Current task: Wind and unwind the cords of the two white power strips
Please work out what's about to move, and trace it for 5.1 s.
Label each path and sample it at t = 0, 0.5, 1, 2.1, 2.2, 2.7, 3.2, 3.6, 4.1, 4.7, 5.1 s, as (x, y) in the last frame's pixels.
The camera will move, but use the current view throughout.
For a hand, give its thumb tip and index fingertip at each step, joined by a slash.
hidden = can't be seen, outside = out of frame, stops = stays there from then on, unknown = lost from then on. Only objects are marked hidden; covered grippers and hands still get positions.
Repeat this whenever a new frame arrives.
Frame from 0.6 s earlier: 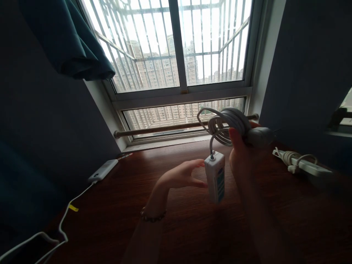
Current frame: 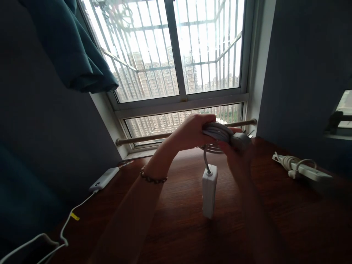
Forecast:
white power strip with blue sockets: (210, 191) (204, 183) (210, 187) (226, 192) (228, 187) (227, 202) (218, 179) (185, 161) (147, 161) (148, 158) (156, 165)
left hand: (214, 137)/(211, 134) (199, 116)/(197, 119) (202, 118)/(198, 121) (234, 140)/(230, 125) (235, 139)/(232, 124) (237, 198)/(210, 147) (219, 176)/(215, 165) (193, 154)/(190, 146) (160, 151)/(154, 144) (164, 155)/(163, 147) (170, 166)/(171, 158)
right hand: (216, 141)/(222, 133) (223, 137)/(224, 133) (215, 140)/(212, 137) (225, 133)/(243, 112) (226, 132)/(237, 111) (257, 126)/(274, 117) (237, 124)/(237, 124) (245, 125)/(245, 118) (220, 133)/(227, 124) (226, 142)/(233, 135) (224, 148)/(230, 142)

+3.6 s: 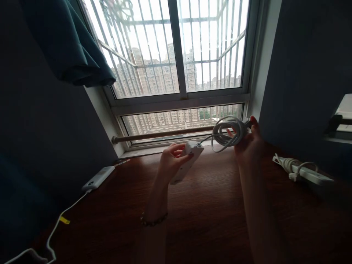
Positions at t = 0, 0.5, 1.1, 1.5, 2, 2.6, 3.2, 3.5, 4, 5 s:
white power strip with blue sockets: (186, 163) (141, 162) (144, 158) (152, 166) (155, 168) (159, 170) (160, 172) stops
left hand: (195, 155)/(191, 147) (159, 151)/(153, 143) (162, 155)/(162, 146) (168, 166)/(169, 158) (170, 169)/(172, 161) (172, 171)/(175, 163) (173, 172)/(176, 164) (174, 172)/(177, 165) (175, 174)/(177, 167) (178, 172)/(177, 166)
right hand: (251, 125)/(251, 118) (222, 133)/(231, 125) (228, 143)/(235, 136) (225, 149)/(231, 143) (225, 154)/(230, 149) unknown

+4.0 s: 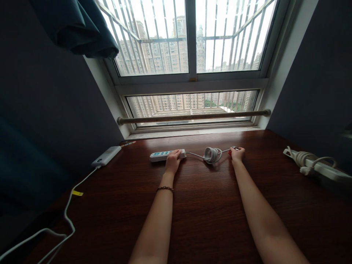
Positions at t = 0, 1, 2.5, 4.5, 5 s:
white power strip with blue sockets: (167, 155) (168, 156) (152, 159) stops
plain white power strip: (320, 166) (320, 166) (223, 113) (201, 129) (189, 138)
left hand: (181, 158)/(182, 151) (184, 156)/(183, 150) (216, 144)/(202, 126) (194, 144)/(201, 137) unknown
right hand: (230, 148)/(237, 146) (233, 151)/(237, 149) (236, 117)/(224, 121) (215, 126)/(218, 122) (195, 140)/(203, 131)

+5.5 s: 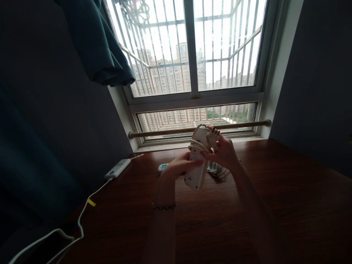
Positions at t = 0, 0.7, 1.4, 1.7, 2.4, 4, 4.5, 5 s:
plain white power strip: (198, 158) (196, 160) (194, 167) (193, 171) (197, 172) (200, 182) (201, 196) (202, 191)
left hand: (203, 162)/(203, 160) (204, 167)/(206, 158) (201, 168)/(204, 161) (202, 171)/(205, 160) (204, 169)/(207, 160) (200, 151)/(199, 149) (182, 144)/(177, 145) unknown
right hand: (203, 153)/(207, 128) (203, 162)/(208, 125) (202, 162)/(199, 135) (204, 163)/(204, 133) (200, 158)/(199, 139) (201, 154)/(206, 154) (209, 145)/(214, 139) (200, 157)/(199, 154)

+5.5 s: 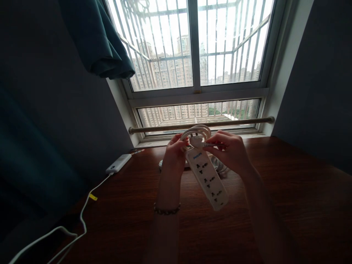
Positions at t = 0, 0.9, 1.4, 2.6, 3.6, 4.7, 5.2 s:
plain white power strip: (207, 178) (199, 173) (212, 178) (177, 162) (172, 197) (157, 190) (170, 186)
right hand: (203, 148)/(206, 147) (205, 140)/(216, 130) (219, 136)/(221, 120) (257, 128)/(250, 120) (220, 198)/(221, 190) (249, 171)/(247, 160) (251, 171)/(253, 162)

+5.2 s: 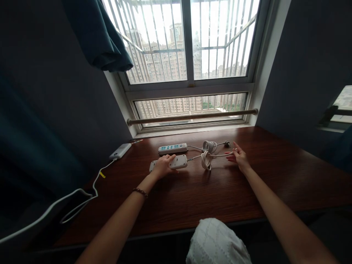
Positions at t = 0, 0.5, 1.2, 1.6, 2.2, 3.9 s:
left hand: (178, 171)/(176, 156) (181, 172)/(179, 156) (181, 173)/(181, 160) (181, 174)/(182, 158) (186, 174)/(184, 154) (233, 196)/(220, 188)
right hand: (232, 149)/(235, 143) (229, 153)/(234, 148) (228, 153)/(232, 150) (229, 152)/(232, 149) (228, 154)/(230, 149) (189, 195)/(185, 177)

